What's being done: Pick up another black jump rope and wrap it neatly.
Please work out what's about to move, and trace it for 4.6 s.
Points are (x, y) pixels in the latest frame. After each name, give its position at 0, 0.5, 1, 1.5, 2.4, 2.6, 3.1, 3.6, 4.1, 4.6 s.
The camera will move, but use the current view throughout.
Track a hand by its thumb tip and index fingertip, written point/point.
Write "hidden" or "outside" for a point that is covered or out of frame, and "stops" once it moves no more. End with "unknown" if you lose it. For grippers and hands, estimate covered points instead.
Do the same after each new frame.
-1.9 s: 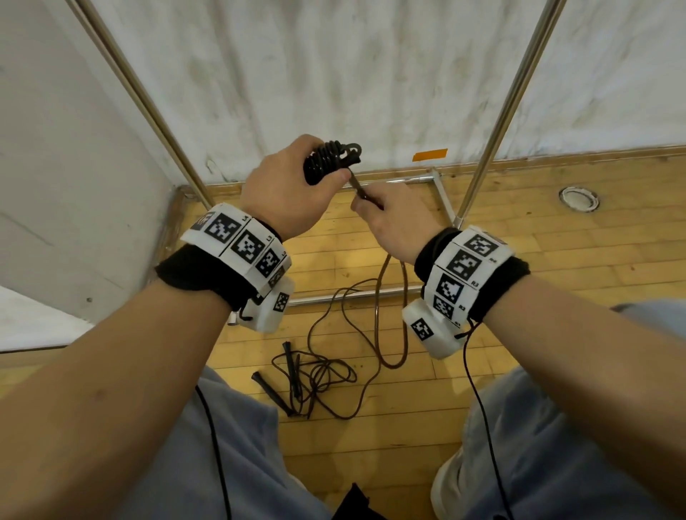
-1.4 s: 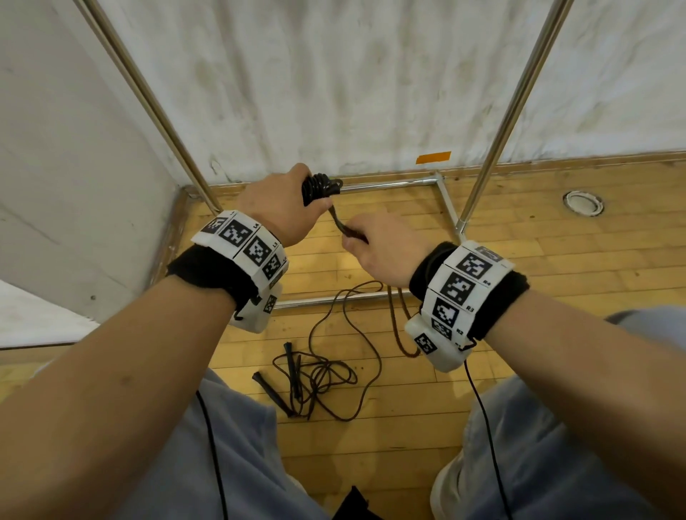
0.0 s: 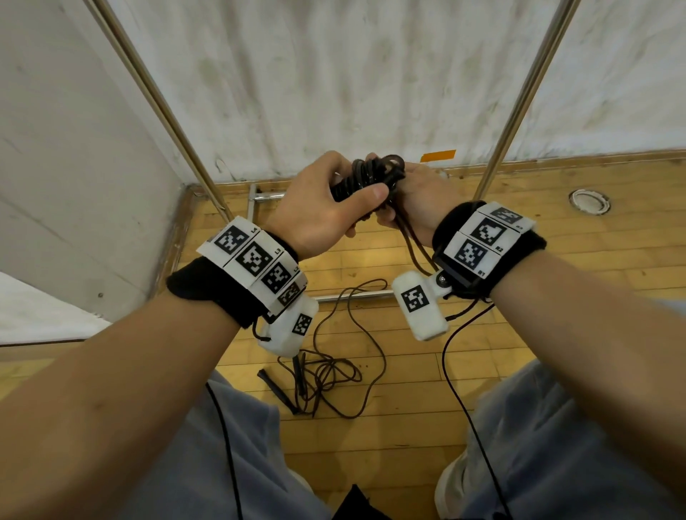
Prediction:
black jump rope: (368, 176) (351, 167) (352, 192) (362, 175) (360, 176) (367, 178) (350, 159) (349, 152) (354, 149) (360, 152)
left hand: (381, 182)/(360, 186) (367, 169)/(334, 174) (370, 196)/(337, 195) (371, 198)/(360, 187) (377, 200)/(352, 160) (386, 204)/(357, 168) (377, 185)/(352, 158) (368, 158)/(347, 150) (356, 167)/(346, 150) (374, 183)/(346, 134)
right hand: (375, 177)/(362, 178) (358, 201)/(354, 215) (374, 221)/(367, 235) (388, 195)/(383, 217) (394, 177)/(392, 205) (395, 180)/(393, 208) (387, 165)/(371, 185) (377, 167)/(369, 176) (376, 176)/(367, 175) (365, 170)/(373, 177)

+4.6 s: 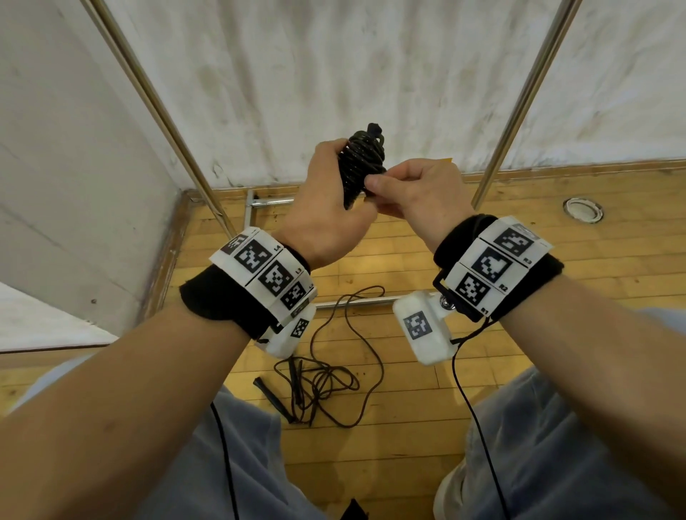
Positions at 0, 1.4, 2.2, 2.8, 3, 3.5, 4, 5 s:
black jump rope: (360, 161) (357, 165) (357, 177) (371, 159) (368, 174) (365, 152) (360, 152) (329, 147)
left hand: (374, 191)/(346, 143) (364, 168)/(361, 153) (362, 189)/(365, 173) (368, 172)/(373, 179) (360, 158)/(356, 153) (362, 167)/(364, 149) (353, 160)/(363, 152) (358, 149)/(348, 135)
right hand: (365, 179)/(373, 185) (369, 182)/(372, 167) (370, 193)/(374, 188) (376, 188)/(382, 189) (382, 181)/(383, 181) (378, 165)/(377, 175) (391, 151)/(385, 166) (390, 131)/(377, 171)

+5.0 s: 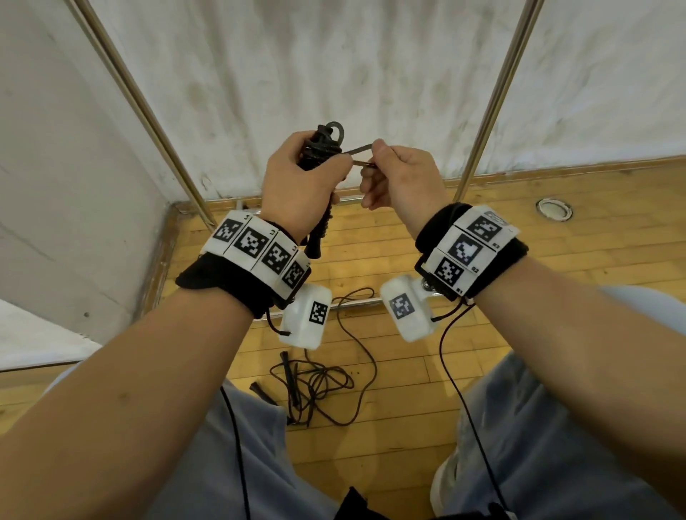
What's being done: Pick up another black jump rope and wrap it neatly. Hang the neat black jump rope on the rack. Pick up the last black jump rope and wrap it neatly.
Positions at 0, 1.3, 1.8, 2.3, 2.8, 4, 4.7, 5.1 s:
black jump rope: (319, 155) (331, 154) (370, 155) outside outside outside hidden hidden
left hand: (346, 156)/(336, 145) (355, 150)/(348, 154) (365, 125)/(367, 105) outside unknown
right hand: (373, 140)/(363, 175) (401, 128)/(384, 155) (384, 93)/(372, 83) outside unknown

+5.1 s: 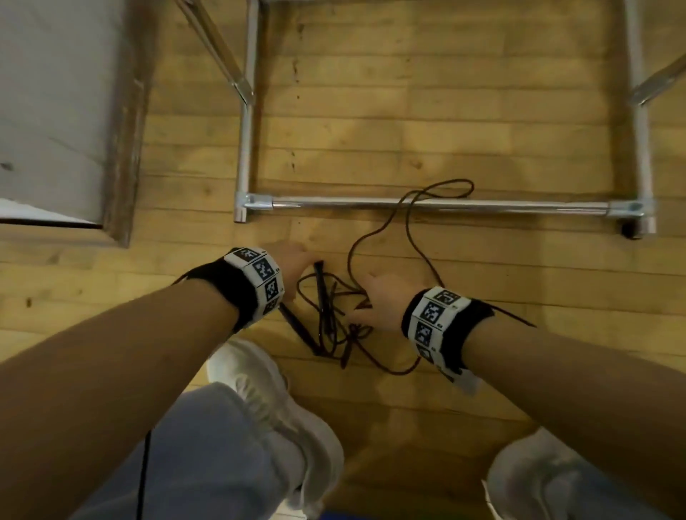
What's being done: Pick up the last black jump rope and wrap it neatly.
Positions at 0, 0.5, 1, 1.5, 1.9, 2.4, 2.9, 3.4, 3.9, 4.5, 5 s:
black jump rope: (341, 311) (375, 276) (395, 267) (382, 244) (406, 210) (673, 192) (682, 225) hidden hidden hidden hidden
left hand: (294, 293)/(316, 259) (337, 266)/(340, 249) (367, 258)/(360, 259) (364, 210)/(359, 214) (373, 103)/(372, 92) outside unknown
right hand: (343, 314)/(354, 280) (395, 268)/(410, 277) (432, 207)/(441, 224) (363, 245)/(369, 232) (414, 194)/(414, 204) unknown

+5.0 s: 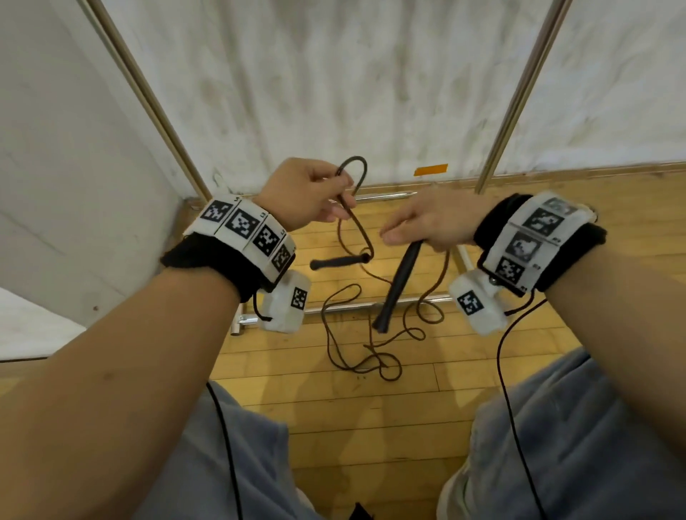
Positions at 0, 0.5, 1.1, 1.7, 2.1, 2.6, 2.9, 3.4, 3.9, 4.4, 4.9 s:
black jump rope: (381, 279) (367, 256) (384, 231) (370, 205) (368, 217) (364, 190) (369, 175) (361, 164) (367, 145) (358, 161) (350, 132)
left hand: (346, 177)/(353, 184) (383, 233)/(391, 232) (383, 239)/(379, 242) (362, 216)/(358, 222) (364, 222)/(357, 228) (354, 202)/(349, 204) (360, 190)/(354, 184) (352, 182)/(345, 191) (361, 172)/(357, 178) (346, 189)/(346, 188) (356, 158)/(358, 172)
right hand: (377, 236)/(380, 240) (382, 199)/(393, 227) (401, 168)/(411, 198) (385, 161)/(386, 187) (384, 171)/(405, 214) (388, 159)/(388, 185) (398, 134)/(396, 147) (404, 132)/(399, 155) (413, 98)/(396, 102) (397, 111)/(383, 117) (397, 114)/(383, 133)

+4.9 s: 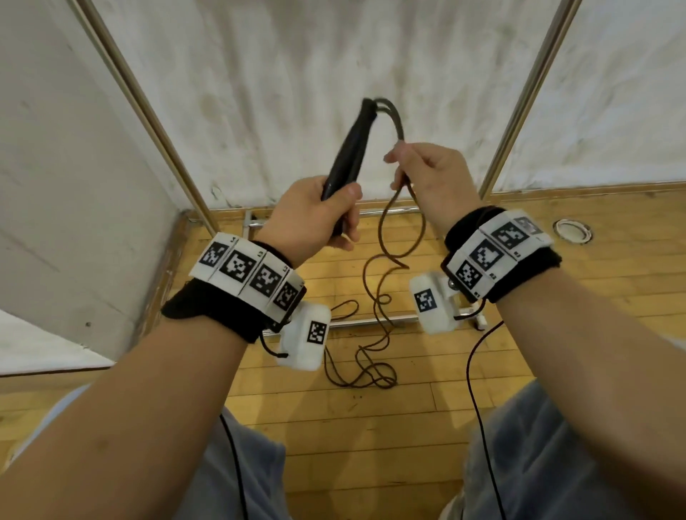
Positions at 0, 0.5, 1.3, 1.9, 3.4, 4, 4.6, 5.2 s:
black jump rope: (350, 161) (358, 147) (316, 144) (324, 163) (378, 231) (367, 175) (337, 160) (322, 179)
left hand: (357, 186)/(358, 200) (361, 174)/(363, 189) (328, 165)/(333, 181) (336, 178)/(348, 190) (350, 252)/(359, 239) (352, 212)/(358, 211) (328, 178)/(317, 175) (318, 193)/(310, 200)
right hand: (397, 144)/(383, 162) (358, 183)/(356, 170) (354, 210)/(352, 241) (332, 259)/(336, 272) (358, 195)/(381, 204) (376, 188)/(364, 193) (339, 228)/(337, 245) (328, 233)/(347, 265)

